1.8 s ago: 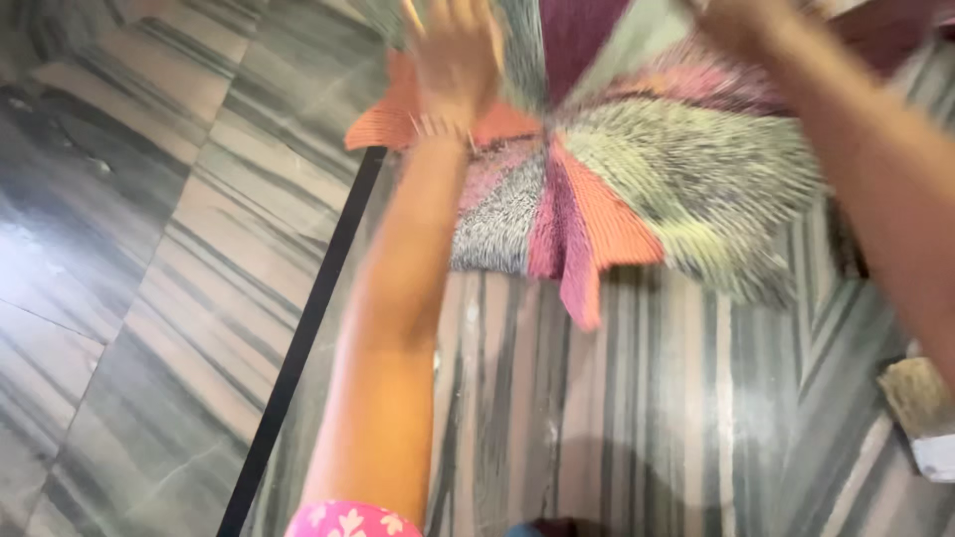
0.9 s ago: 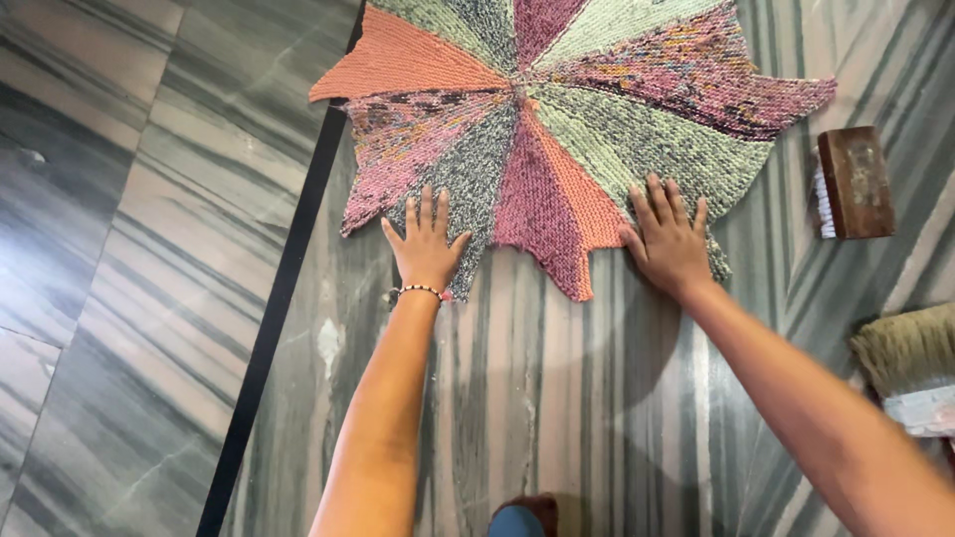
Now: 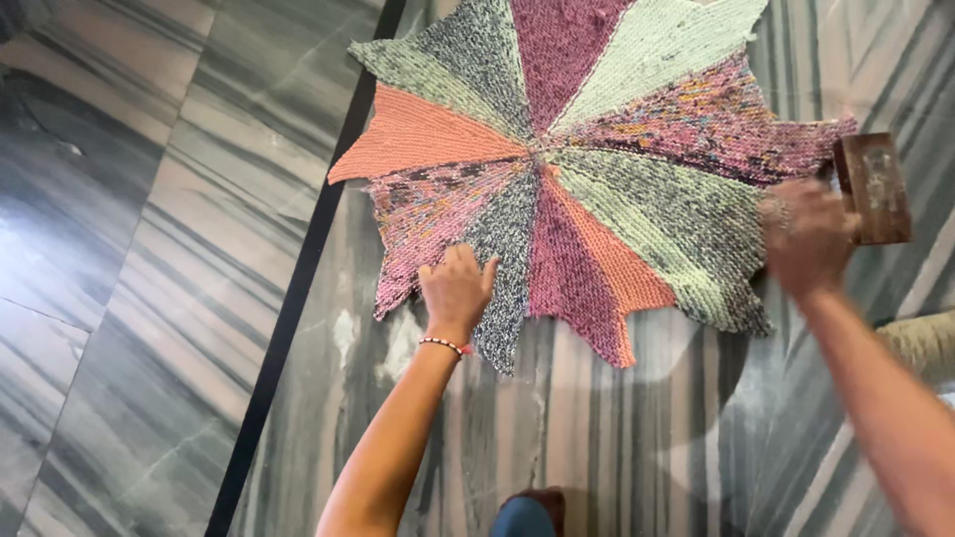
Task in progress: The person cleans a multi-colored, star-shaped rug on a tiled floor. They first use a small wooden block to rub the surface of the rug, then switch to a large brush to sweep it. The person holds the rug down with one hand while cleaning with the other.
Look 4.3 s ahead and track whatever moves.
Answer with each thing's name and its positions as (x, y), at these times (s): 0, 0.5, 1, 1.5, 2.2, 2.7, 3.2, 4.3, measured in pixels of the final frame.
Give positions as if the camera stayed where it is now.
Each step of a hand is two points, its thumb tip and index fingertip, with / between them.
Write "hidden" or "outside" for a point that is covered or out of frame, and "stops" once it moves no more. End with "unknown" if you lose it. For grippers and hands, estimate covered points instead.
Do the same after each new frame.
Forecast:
multicolored star-shaped knitted rug: (537, 152) (538, 150) (542, 151) (540, 146) (537, 151) (531, 153) (525, 152) (498, 162)
wooden scrub brush with white bristles: (873, 188) (898, 155) (717, 185) (581, 215) (601, 179) (765, 111) (555, 161) (557, 186)
left hand: (500, 262)/(467, 259) (567, 309)/(551, 243) (564, 314)/(551, 249) (557, 315)/(545, 249) (559, 318)/(546, 253) (553, 320)/(539, 254) (550, 317)/(536, 254) (494, 253)/(479, 217)
right hand: (762, 212)/(780, 209) (856, 174)/(923, 155) (710, 206)/(706, 181) (591, 228)/(580, 201) (600, 191)/(602, 203) (738, 132)/(767, 90) (582, 182)/(546, 171) (548, 226)/(553, 179)

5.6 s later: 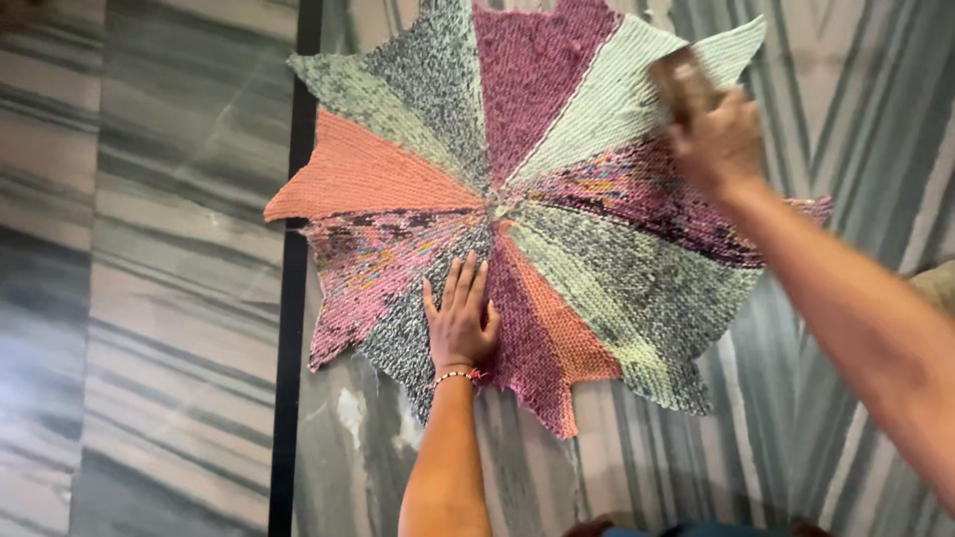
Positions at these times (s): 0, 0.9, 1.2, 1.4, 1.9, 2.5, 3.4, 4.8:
multicolored star-shaped knitted rug: (494, 206) (494, 210) (488, 206) (481, 208) (475, 212) (480, 217) (487, 224) (487, 201)
wooden scrub brush with white bristles: (685, 90) (506, 150) (524, 75) (585, 3) (430, 101) (386, 161) (367, 95) (586, 83)
left hand: (491, 309)/(483, 264) (488, 315)/(479, 268) (484, 311)/(474, 266) (478, 313)/(467, 267) (473, 309)/(461, 265) (476, 317)/(467, 274) (478, 319)/(470, 279) (479, 306)/(469, 264)
right hand: (668, 125)/(686, 84) (512, 158)/(508, 185) (516, 84)/(522, 99) (580, 15)/outside (444, 112)/(406, 115) (383, 175)/(393, 152) (391, 125)/(351, 114) (584, 118)/(574, 81)

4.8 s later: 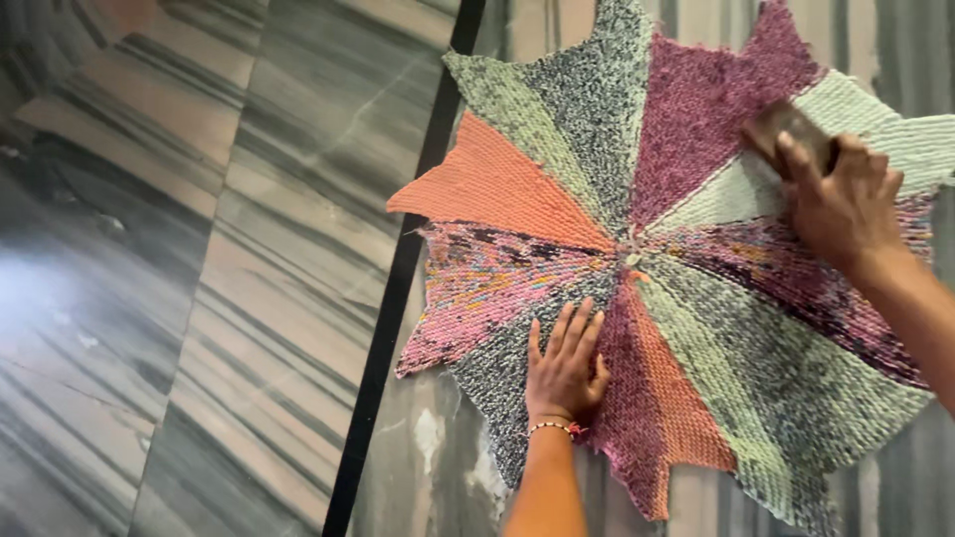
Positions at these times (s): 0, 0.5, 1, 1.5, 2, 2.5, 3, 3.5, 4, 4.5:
multicolored star-shaped knitted rug: (630, 249) (636, 258) (642, 258) (644, 248) (646, 248) (645, 253) (646, 253) (648, 254) (660, 268) (635, 298)
wooden scrub brush with white bristles: (791, 143) (774, 250) (747, 288) (669, 376) (925, 302) (796, 317) (700, 399) (946, 322) (896, 254) (726, 379)
left hand: (597, 360)/(598, 313) (602, 367)/(605, 319) (611, 364)/(611, 317) (613, 356)/(614, 310) (613, 357)/(615, 311) (616, 359)/(617, 314) (616, 360)/(617, 314) (618, 357)/(615, 313) (583, 410)/(563, 391) (546, 399)/(536, 401)
right hand: (777, 181)/(775, 137) (803, 275)/(777, 232) (728, 332)/(744, 289) (667, 415)/(673, 371) (887, 333)/(944, 283) (785, 355)/(795, 315) (706, 431)/(707, 393) (906, 355)/(953, 328) (878, 285)/(914, 247) (728, 387)/(736, 384)

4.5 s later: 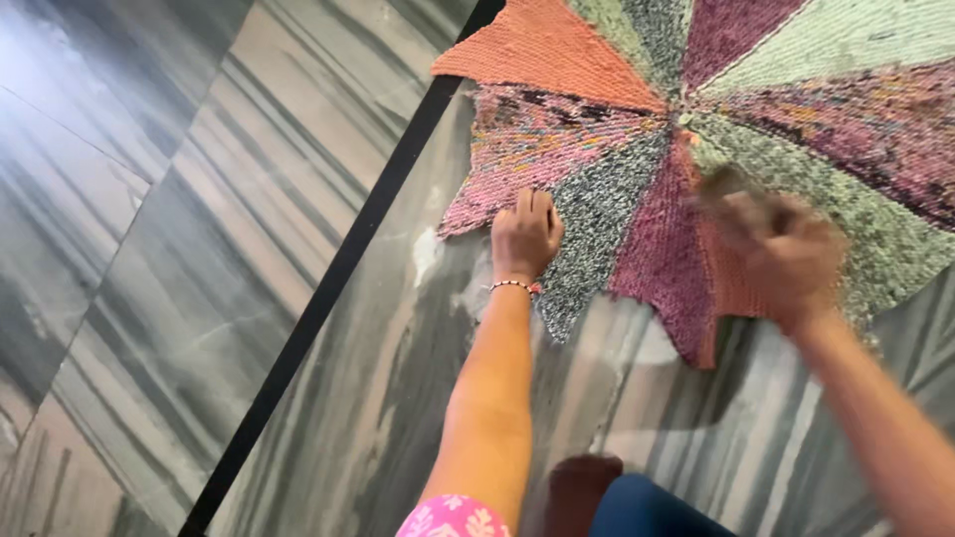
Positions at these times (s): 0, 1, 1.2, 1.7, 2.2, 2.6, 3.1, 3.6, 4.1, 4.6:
multicolored star-shaped knitted rug: (679, 112) (676, 129) (662, 138) (654, 134) (666, 125) (665, 135) (657, 144) (647, 138) (641, 151) (650, 141)
wooden scrub brush with white bristles: (739, 206) (704, 194) (538, 247) (575, 145) (585, 77) (549, 102) (501, 132) (585, 56) (451, 136) (667, 167)
left hand: (556, 208)/(546, 207) (471, 236)/(459, 216) (458, 248)/(447, 231) (439, 250)/(427, 230) (446, 244)/(431, 219) (454, 240)/(440, 214) (459, 238)/(439, 219) (455, 238)/(442, 221) (460, 240)/(448, 221) (463, 234)/(449, 212)
right hand: (738, 213)/(746, 213) (667, 234)/(714, 183) (539, 286)/(541, 233) (562, 173)/(579, 130) (602, 117)/(619, 109) (532, 148)/(560, 100) (507, 186)/(511, 124) (580, 100)/(607, 82) (466, 185)/(463, 117) (653, 217)/(698, 142)

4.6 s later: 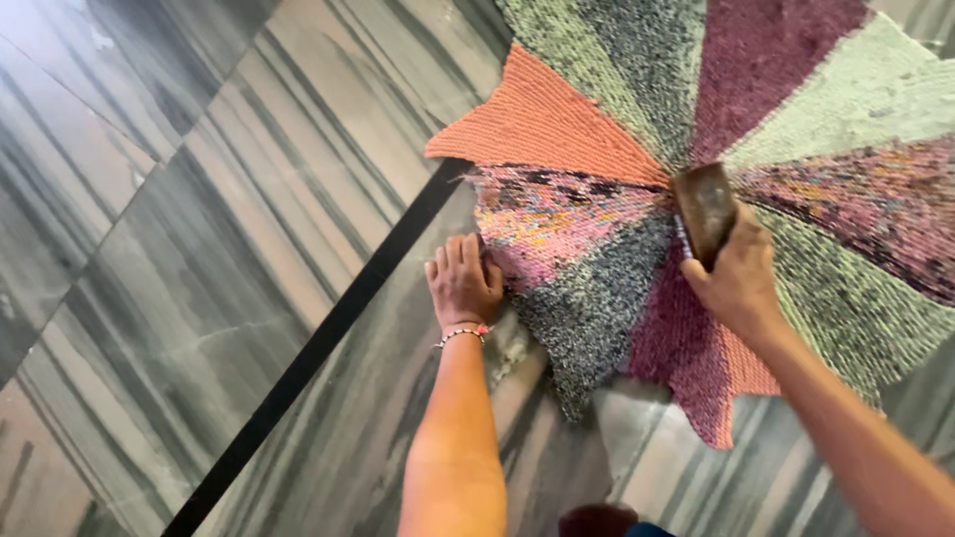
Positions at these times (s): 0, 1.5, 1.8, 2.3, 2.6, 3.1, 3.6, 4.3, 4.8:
multicolored star-shaped knitted rug: (689, 186) (704, 165) (709, 162) (718, 166) (717, 163) (721, 167) (722, 165) (716, 162) (713, 159)
wooden scrub brush with white bristles: (704, 213) (869, 204) (727, 266) (880, 248) (873, 234) (694, 277) outside outside (740, 274)
left hand: (490, 260)/(476, 238) (562, 230)/(533, 184) (565, 227)/(539, 180) (572, 230)/(545, 182) (574, 230)/(545, 183) (576, 231)/(550, 184) (576, 228)/(549, 182) stops
right hand: (684, 261)/(739, 193) (831, 231)/(889, 198) (704, 296)/(705, 264) (833, 279)/(912, 250) (826, 267)/(895, 239) (679, 307)/(720, 268) (945, 330)/outside outside (716, 310)/(788, 284)

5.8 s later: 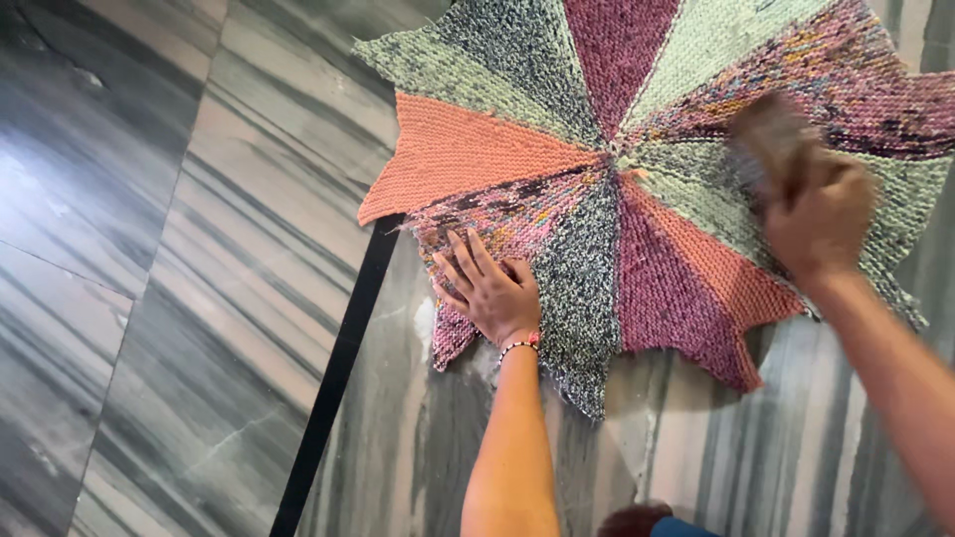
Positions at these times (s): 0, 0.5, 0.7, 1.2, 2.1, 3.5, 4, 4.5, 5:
multicolored star-shaped knitted rug: (615, 158) (610, 152) (608, 160) (602, 174) (599, 157) (609, 182) (611, 183) (612, 188) (602, 190)
wooden scrub brush with white bristles: (773, 145) (561, 219) (666, 87) (485, 199) (537, 197) (489, 253) (431, 228) (465, 226) (599, 122)
left hand: (508, 261)/(466, 229) (509, 261)/(463, 229) (504, 266)/(465, 234) (506, 275)/(460, 241) (509, 259)/(463, 224) (483, 274)/(457, 260) (484, 274)/(465, 270) (484, 277)/(468, 274) (501, 274)/(496, 285)
right hand: (779, 178)/(813, 140) (579, 248)/(561, 212) (687, 107)/(676, 73) (508, 216)/(477, 205) (554, 232)/(547, 187) (505, 268)/(474, 242) (446, 256)/(412, 235) (473, 232)/(436, 221) (546, 127)/(575, 78)

